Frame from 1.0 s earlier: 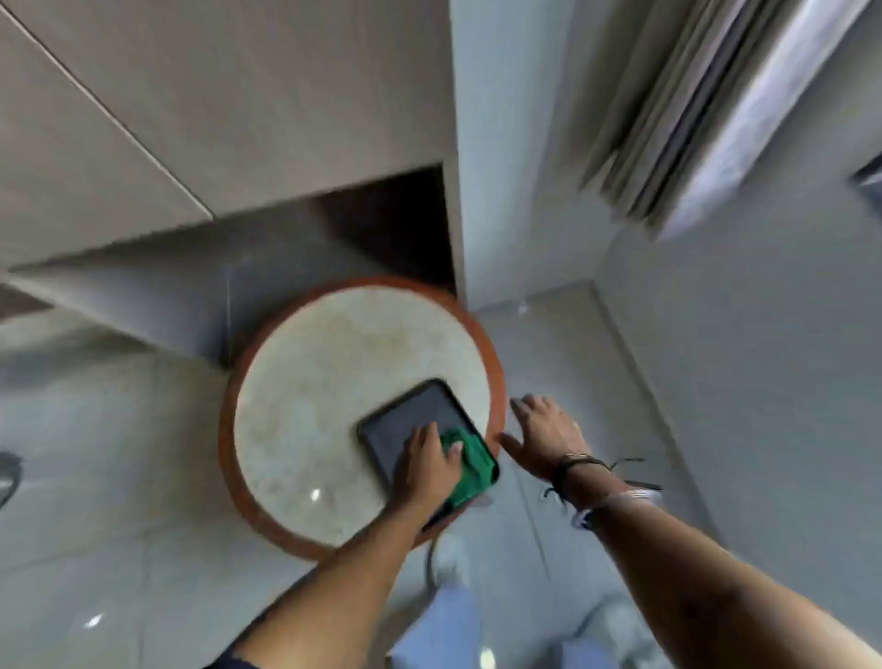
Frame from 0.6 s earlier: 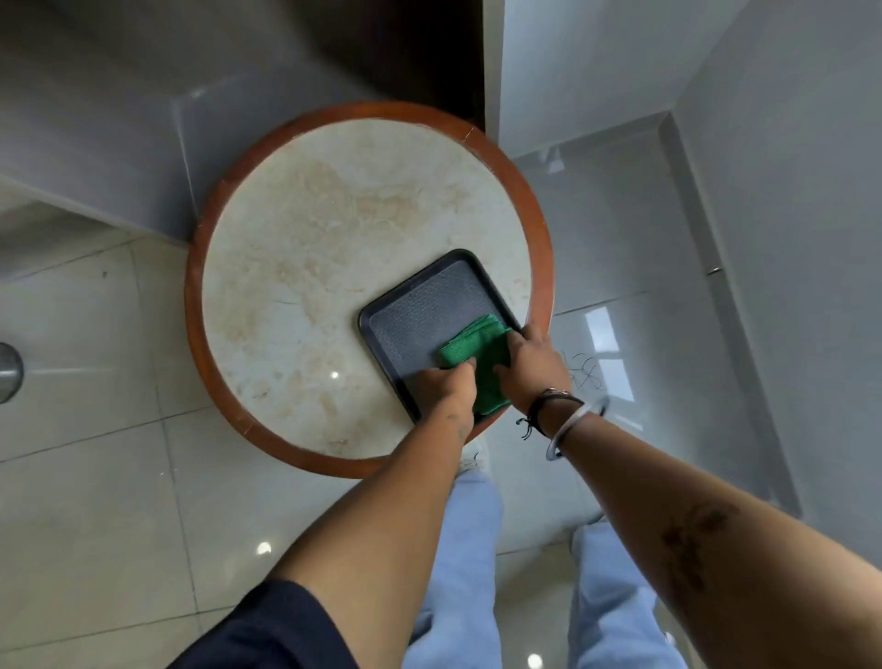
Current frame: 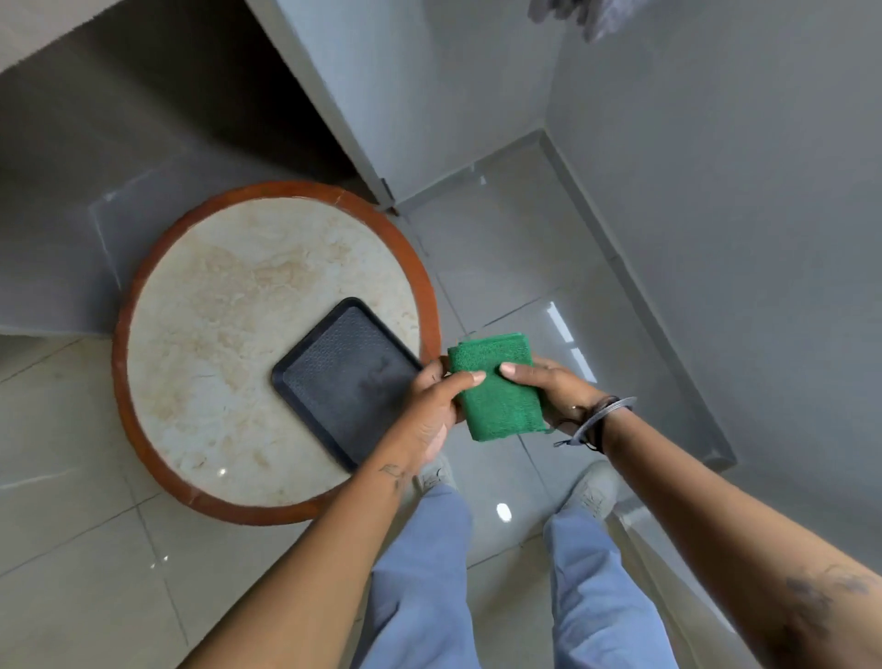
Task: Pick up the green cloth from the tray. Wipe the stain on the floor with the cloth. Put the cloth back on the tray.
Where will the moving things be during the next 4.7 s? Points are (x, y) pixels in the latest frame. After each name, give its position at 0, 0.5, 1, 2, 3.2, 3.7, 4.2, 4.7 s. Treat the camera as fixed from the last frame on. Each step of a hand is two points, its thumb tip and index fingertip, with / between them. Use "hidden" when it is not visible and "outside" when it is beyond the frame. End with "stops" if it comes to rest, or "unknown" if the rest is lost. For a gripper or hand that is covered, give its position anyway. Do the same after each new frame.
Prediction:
green cloth: (496, 386) (580, 372) (536, 397) (522, 387) (528, 391) (562, 361) (547, 422) (393, 390)
left hand: (484, 377)/(482, 363) (508, 410)/(489, 373) (502, 425)/(479, 369) (506, 421)/(478, 368) (504, 421)/(473, 370) (490, 417)/(479, 384) (525, 435)/(524, 443) (390, 410)/(388, 421)
right hand: (497, 367)/(482, 361) (578, 389)/(579, 387) (523, 425)/(532, 400) (519, 413)/(520, 391) (527, 418)/(526, 397) (557, 383)/(565, 370) (562, 427)/(556, 421) (409, 399)/(414, 370)

